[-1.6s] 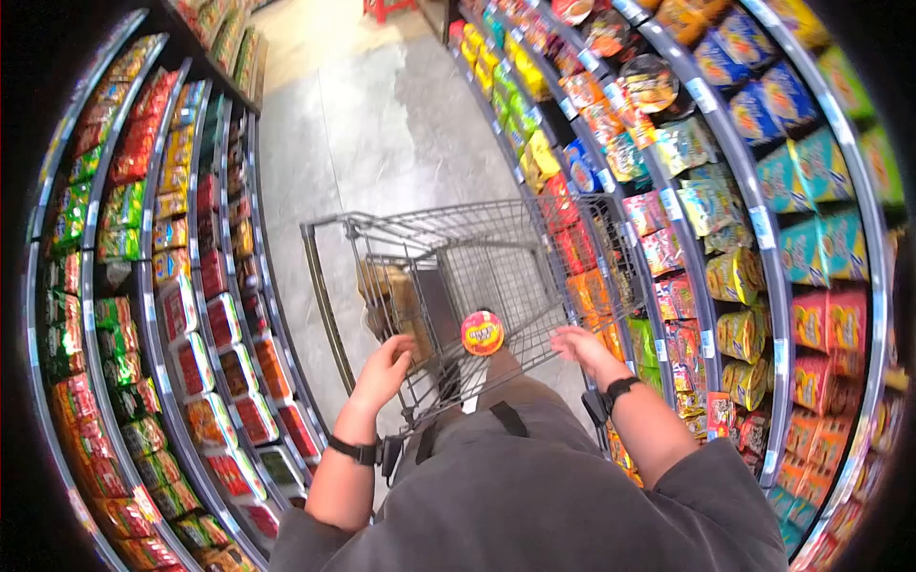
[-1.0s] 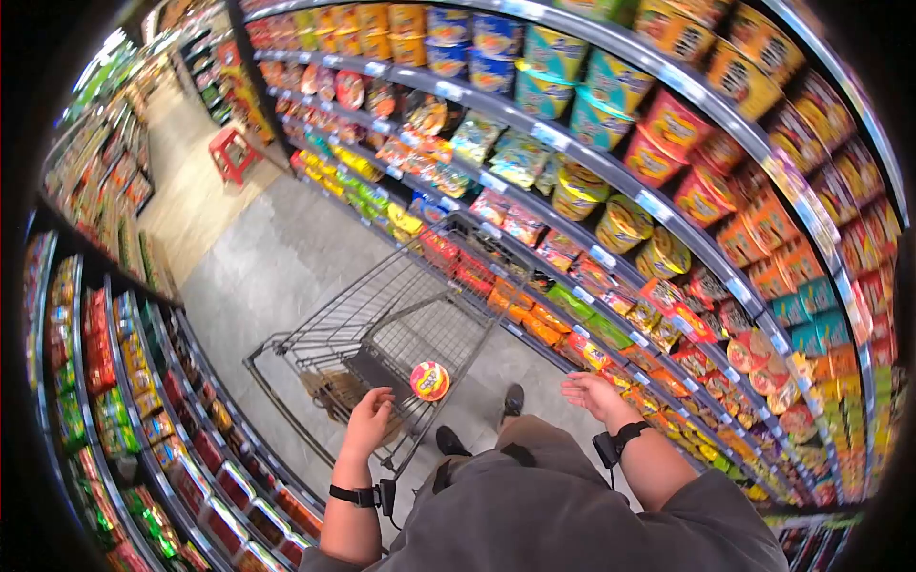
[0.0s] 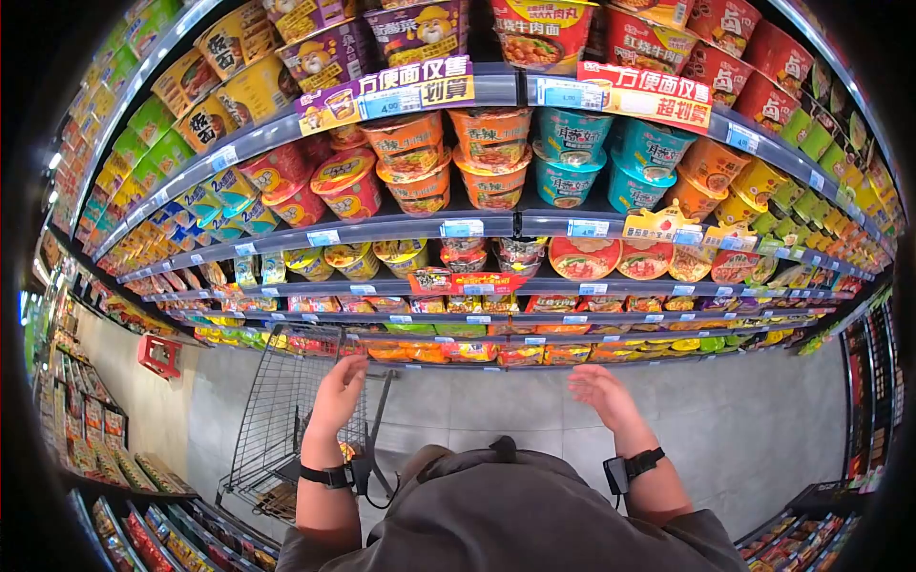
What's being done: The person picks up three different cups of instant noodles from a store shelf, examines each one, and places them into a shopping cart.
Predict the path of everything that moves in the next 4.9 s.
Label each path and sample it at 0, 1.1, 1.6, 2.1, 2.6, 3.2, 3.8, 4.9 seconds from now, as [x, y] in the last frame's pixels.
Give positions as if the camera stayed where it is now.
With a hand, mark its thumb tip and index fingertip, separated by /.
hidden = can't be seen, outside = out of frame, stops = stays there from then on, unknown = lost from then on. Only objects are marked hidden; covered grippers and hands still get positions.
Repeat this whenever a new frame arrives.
orange instant noodle cup: [405, 140] [405, 140] [401, 157] [401, 167] [419, 311] [346, 424] [245, 514] [281, 468]
left hand: [361, 374]/[364, 359] [346, 176]/[340, 153] [366, 164]/[370, 141] [351, 216]/[343, 169] [386, 372]/[364, 319] [328, 476]/[304, 435] [249, 551]/[233, 529] [275, 483]/[278, 478]
right hand: [591, 377]/[578, 368] [450, 193]/[432, 165] [432, 175]/[424, 143] [465, 214]/[447, 172] [517, 346]/[481, 297] [424, 433]/[390, 399] [265, 514]/[258, 493] [281, 450]/[288, 453]

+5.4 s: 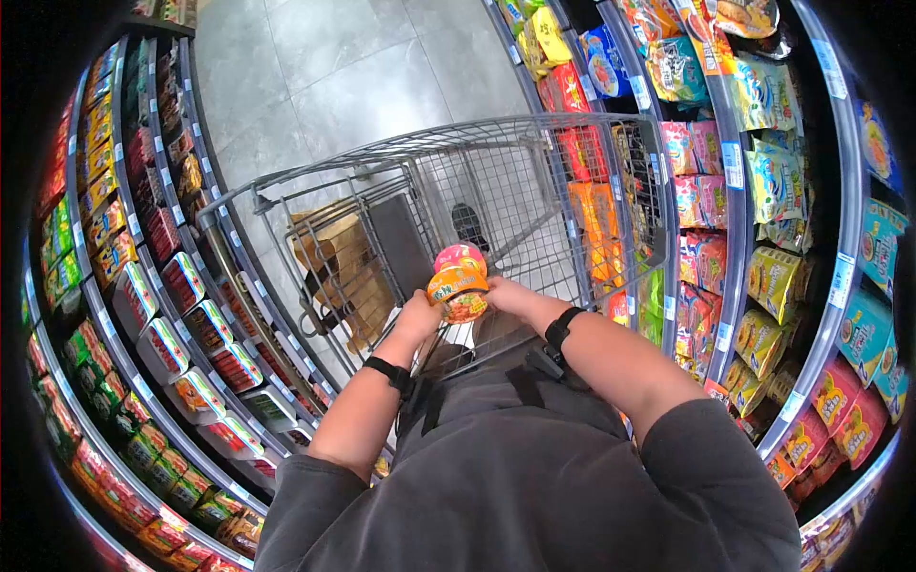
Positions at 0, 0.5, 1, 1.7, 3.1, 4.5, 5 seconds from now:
left hand: [440, 305]/[426, 299] [433, 294]/[424, 290] [440, 303]/[432, 290] [299, 428]/[295, 406] [634, 481]/[645, 470] [768, 521]/[780, 517] [775, 511]/[780, 506]
right hand: [480, 301]/[477, 292] [484, 295]/[477, 282] [491, 287]/[483, 275] [535, 348]/[527, 320] [597, 486]/[602, 472] [715, 544]/[731, 537] [738, 540]/[754, 529]

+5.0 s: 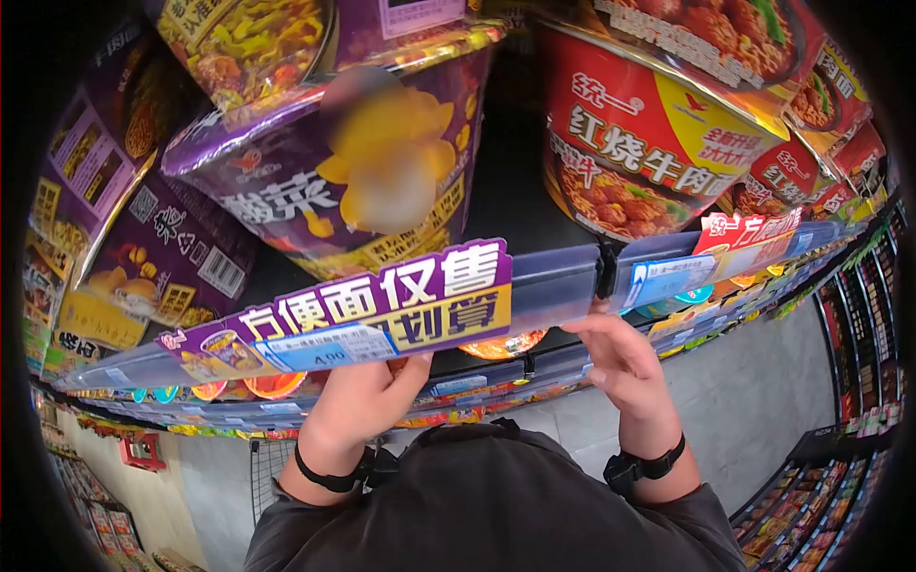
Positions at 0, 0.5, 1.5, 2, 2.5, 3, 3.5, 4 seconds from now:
orange instant noodle cup: [501, 342] [508, 340] [574, 554] outside outside outside outside outside
left hand: [427, 350]/[431, 322] [427, 373]/[428, 332] outside/[505, 555] outside outside outside outside outside
right hand: [591, 382]/[566, 327] [594, 396]/[564, 341] [680, 536]/[638, 515] outside outside outside outside outside

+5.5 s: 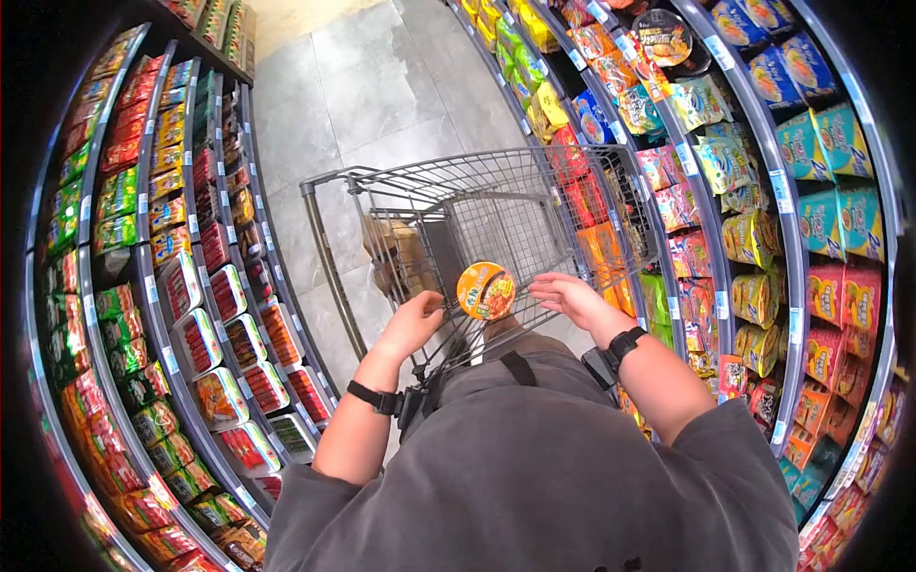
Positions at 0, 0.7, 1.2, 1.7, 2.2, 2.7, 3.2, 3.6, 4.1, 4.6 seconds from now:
orange instant noodle cup: [802, 441] [802, 441] [802, 441] [802, 441] [802, 441] [802, 441] [802, 441] [799, 443] [802, 447] [794, 471]
left hand: [439, 311]/[438, 295] [429, 384]/[425, 381] [531, 384]/[527, 383] [684, 439]/[686, 438] [716, 468]/[718, 469] [759, 460]/[763, 464] [796, 447]/[810, 438] [792, 448]/[812, 430] [791, 455]/[816, 435] [780, 480]/[804, 465]
right hand: [545, 283]/[534, 278] [606, 405]/[606, 402] [654, 458]/[652, 455] [699, 524]/[698, 521] [703, 539]/[702, 539] [739, 524]/[739, 523] [778, 499]/[794, 478] [780, 487]/[800, 467] [779, 496]/[800, 470] [765, 522]/[787, 497]

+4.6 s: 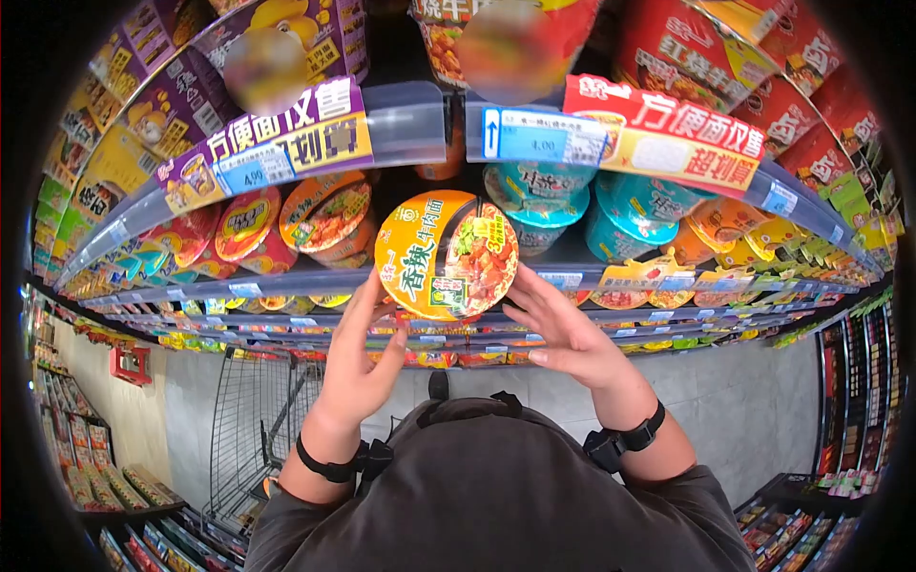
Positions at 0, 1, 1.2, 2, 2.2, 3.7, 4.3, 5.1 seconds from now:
orange instant noodle cup: [445, 256] [351, 453] [284, 484] [225, 549] [225, 540] [302, 435] stops
left hand: [399, 337]/[379, 268] [327, 483]/[304, 444] [278, 516]/[252, 485] outside/[212, 555] [230, 564]/[211, 546] [299, 439]/[307, 449] [273, 444]/[280, 447] [243, 552]/[239, 543]
right hand: [531, 357]/[519, 262] [434, 492]/[399, 451] [339, 514]/[312, 476] [236, 550]/[231, 541] [236, 540]/[234, 534] [283, 428]/[291, 431] [292, 433]/[302, 428] [269, 429]/[271, 429]

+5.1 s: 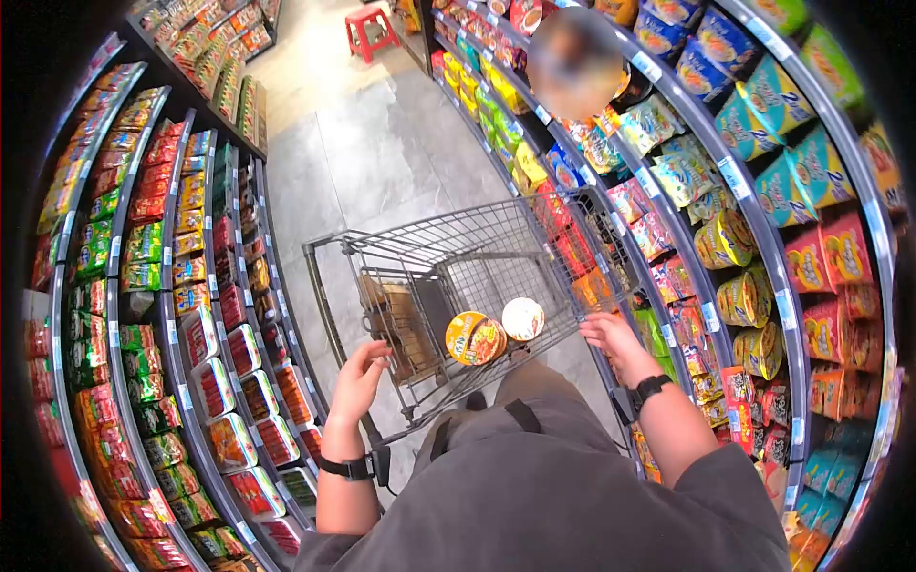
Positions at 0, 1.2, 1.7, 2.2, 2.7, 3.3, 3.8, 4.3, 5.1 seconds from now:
orange instant noodle cup: [830, 387] [830, 387] [830, 387] [830, 387] [830, 387] [828, 391] [825, 395] [823, 437] [750, 498]
left hand: [382, 362]/[385, 344] [599, 424]/[608, 408] [703, 482]/[715, 470] [718, 483]/[728, 471] [790, 417]/[799, 405] [816, 386]/[832, 361] [814, 395]/[832, 368] [802, 448]/[827, 420] [715, 535]/[745, 505]
right hand: [595, 321]/[585, 317] [676, 519]/[674, 510] outside/[693, 566] [706, 561]/[707, 553] [767, 515]/[767, 505] [829, 450]/[835, 428] [823, 447]/[835, 420] [816, 493]/[830, 458] [757, 538]/[764, 503]

